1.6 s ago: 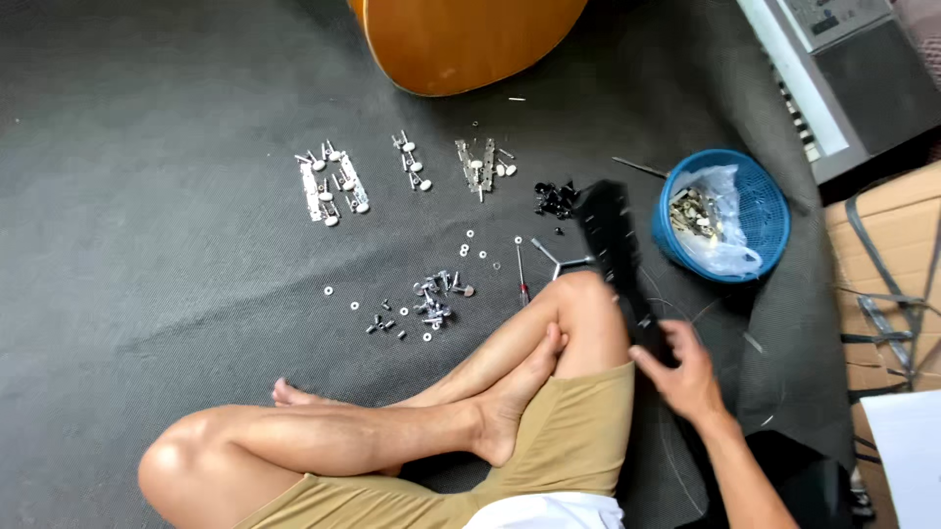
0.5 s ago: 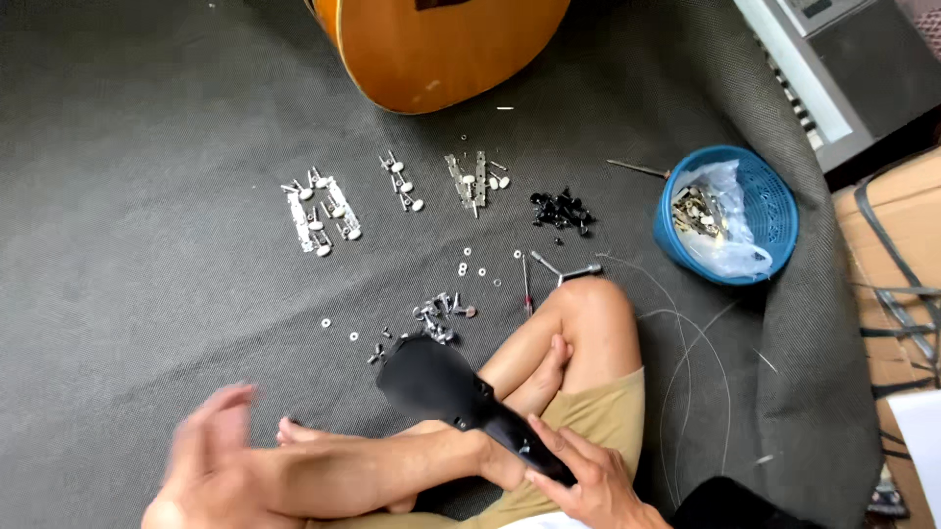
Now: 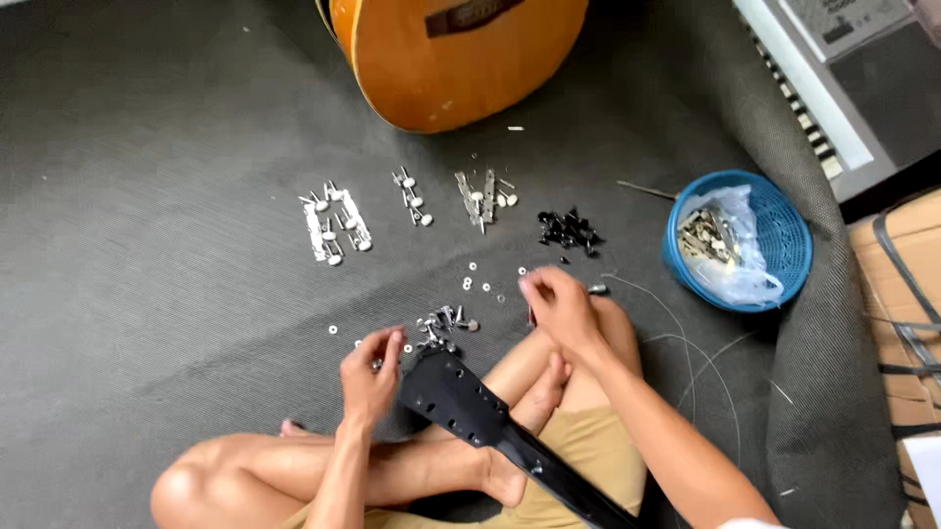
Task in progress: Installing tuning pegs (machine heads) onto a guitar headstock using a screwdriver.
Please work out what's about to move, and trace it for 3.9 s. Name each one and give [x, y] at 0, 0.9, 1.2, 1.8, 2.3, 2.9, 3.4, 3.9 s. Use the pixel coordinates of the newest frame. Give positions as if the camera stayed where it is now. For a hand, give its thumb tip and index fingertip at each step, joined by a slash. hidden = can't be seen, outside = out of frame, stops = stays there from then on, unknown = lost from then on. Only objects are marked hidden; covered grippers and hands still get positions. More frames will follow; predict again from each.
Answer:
metal tuner mounting plate: [488, 195] [478, 190] [486, 192] [463, 397] [411, 492] [420, 512] [400, 495] [347, 507]
small screwdriver with red and clear handle: [531, 314] [531, 314] [531, 314] [531, 314] [531, 314] [519, 286] [448, 445] [419, 489]
left hand: [395, 334]/[402, 329] [369, 347]/[380, 344] [373, 347]/[381, 344] [348, 431]/[362, 419] [393, 447]/[392, 428] [389, 475]/[390, 465] [395, 476]/[392, 457] [381, 486]/[371, 479]
right hand: [517, 283]/[521, 285] [478, 212]/[498, 213] [491, 216]/[503, 217] [504, 412]/[512, 414] [461, 467]/[473, 463] [528, 292]/[531, 290] [475, 460]/[452, 443] [449, 514]/[413, 488]

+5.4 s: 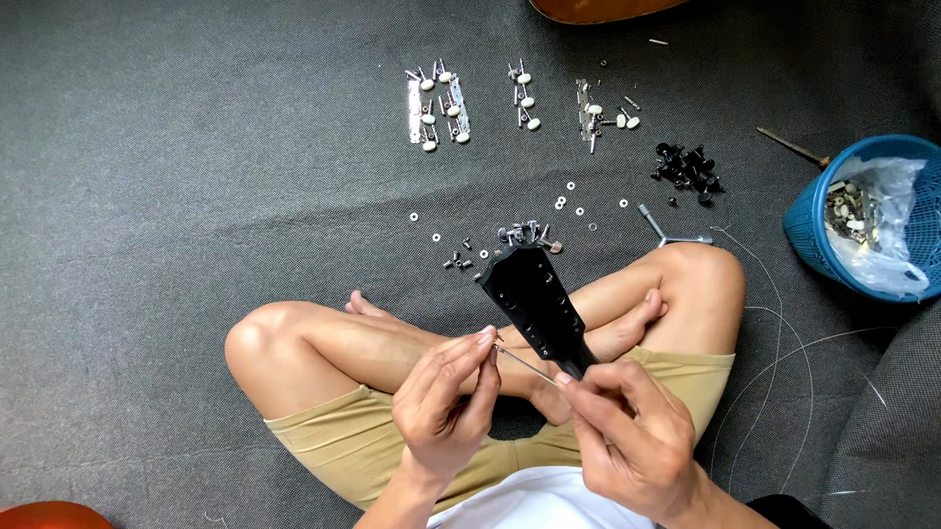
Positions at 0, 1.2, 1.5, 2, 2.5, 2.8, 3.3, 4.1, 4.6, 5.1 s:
metal tuner mounting plate: [497, 344] hidden hidden [578, 328] [565, 301] [559, 291] [564, 289] [564, 290] [565, 291] [547, 285]
small screwdriver with red and clear handle: [553, 379] [576, 378] [589, 372] [576, 338] [563, 308] [557, 290] hidden hidden [552, 281] hidden
left hand: [491, 354]/[490, 343] [546, 365]/[550, 353] [557, 365]/[564, 350] [572, 318]/[573, 302] [533, 278]/[517, 254] [528, 273]/[505, 243] [530, 274]/[531, 266] [526, 276]/[527, 271] [523, 277]/[523, 272] [528, 278]/[523, 261]
right hand: [575, 395]/[562, 379] [584, 395]/[569, 357] [591, 389]/[572, 351] [602, 335]/[571, 304] [567, 285]/[533, 270] [562, 286]/[534, 270] [574, 286]/[567, 286] [583, 301]/[565, 294] [603, 292]/[566, 291] [578, 319]/[572, 307]

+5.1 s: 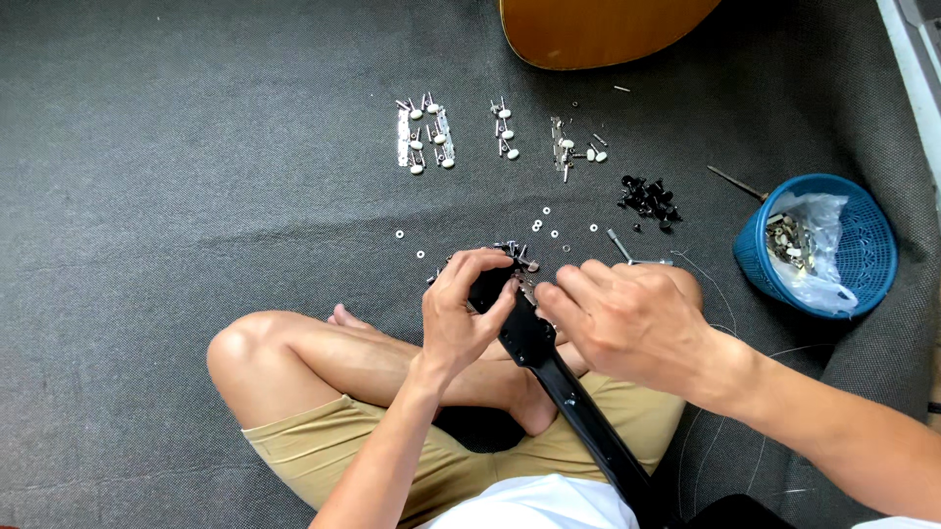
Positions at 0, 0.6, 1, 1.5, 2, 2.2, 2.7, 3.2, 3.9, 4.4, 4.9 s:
metal tuner mounting plate: [528, 291] [522, 289] [519, 289] [516, 288] [534, 329] [537, 331] [525, 318] stops
small screwdriver with red and clear handle: hidden hidden hidden hidden [548, 296] [551, 300] [662, 177] [627, 160] [599, 127] [581, 105] [577, 98]
left hand: [513, 280]/[508, 263] [544, 335]/[553, 326] [523, 328]/[530, 324] [527, 328]/[527, 324] [526, 330]/[530, 324] [529, 329]/[529, 325] [498, 335]/[518, 320] [433, 256]/[439, 253] [442, 249]/[446, 250] stops
right hand: [559, 306]/[554, 299] [556, 306]/[562, 303] [569, 308]/[560, 303] [571, 311]/[579, 311] [561, 308]/[568, 305] [565, 309]/[571, 314] [651, 200]/[663, 176] [616, 178]/[611, 179] [604, 162]/[602, 164] [581, 112]/[580, 112] [572, 117]/[572, 124]

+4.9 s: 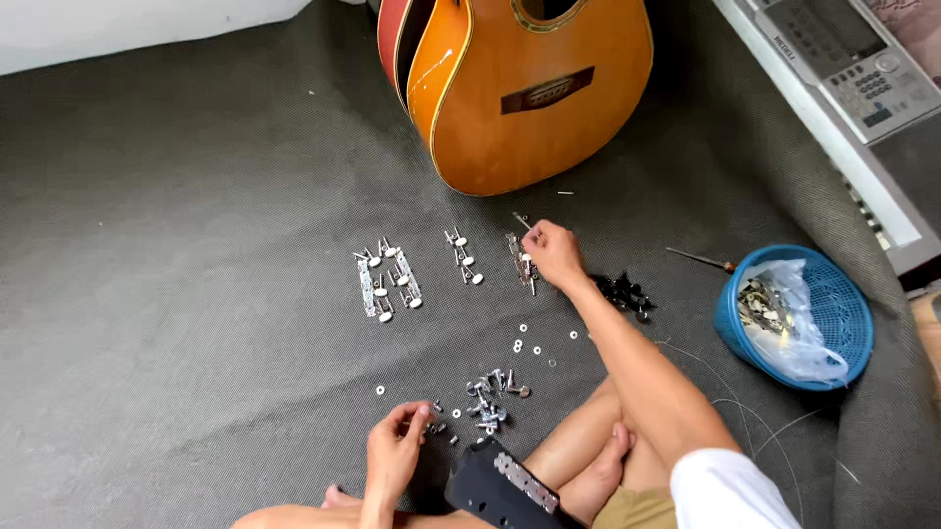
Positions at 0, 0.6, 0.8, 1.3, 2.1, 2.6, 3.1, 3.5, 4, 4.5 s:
small screwdriver with red and clear handle: [526, 225] [590, 513] outside outside outside outside outside outside stops
left hand: [425, 409]/[433, 407] outside outside outside outside outside outside/[572, 527] outside/[568, 526] stops
right hand: [525, 243]/[528, 249] outside outside outside outside outside outside outside stops

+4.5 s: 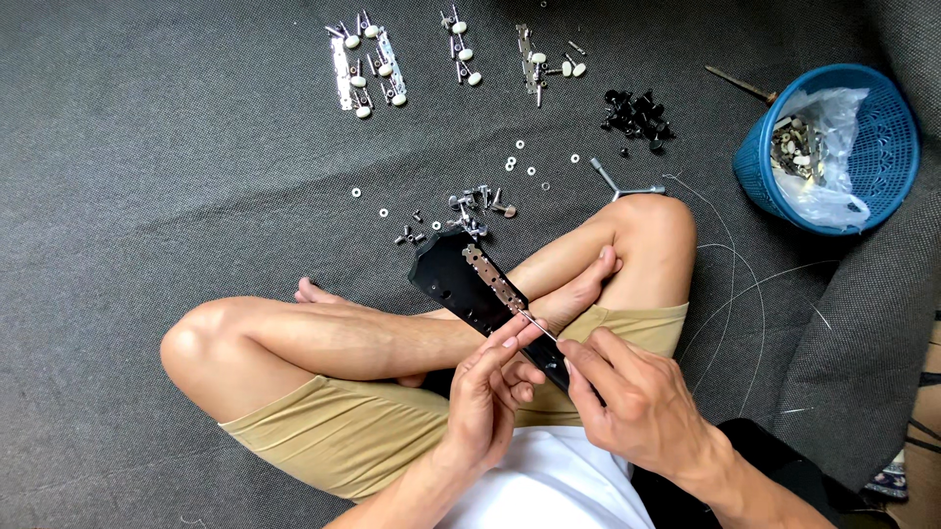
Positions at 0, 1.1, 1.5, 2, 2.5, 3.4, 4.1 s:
small screwdriver with red and clear handle: [556, 339] [552, 331] [563, 341] [566, 343] [562, 350] [736, 62] hidden
left hand: [514, 340]/[528, 317] [519, 335]/[534, 313] [536, 317]/[546, 318] [539, 323]/[551, 320] [532, 322]/[544, 324] [509, 384]/[519, 388] [482, 337]/[479, 342]
right hand: [577, 362]/[560, 339] [569, 353]/[554, 331] [582, 362]/[581, 352] [572, 361]/[587, 348] [565, 365]/[595, 372] [773, 80]/[757, 68] [590, 9]/[581, 10]

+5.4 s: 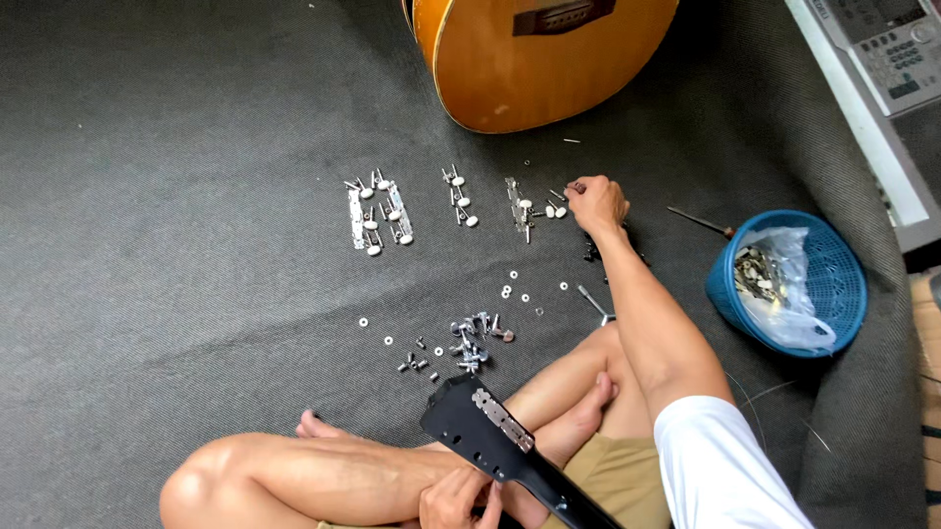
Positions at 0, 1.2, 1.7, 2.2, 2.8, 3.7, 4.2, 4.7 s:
small screwdriver with red and clear handle: hidden outside outside outside outside outside [612, 526] outside
left hand: [496, 476]/[494, 477] [510, 526]/[524, 517] outside [512, 508]/[518, 517] [518, 504]/[521, 517] [513, 497]/[516, 505] [528, 469]/[540, 462] [519, 477]/[532, 470]
right hand: [569, 190]/[570, 189] outside outside outside outside outside outside outside

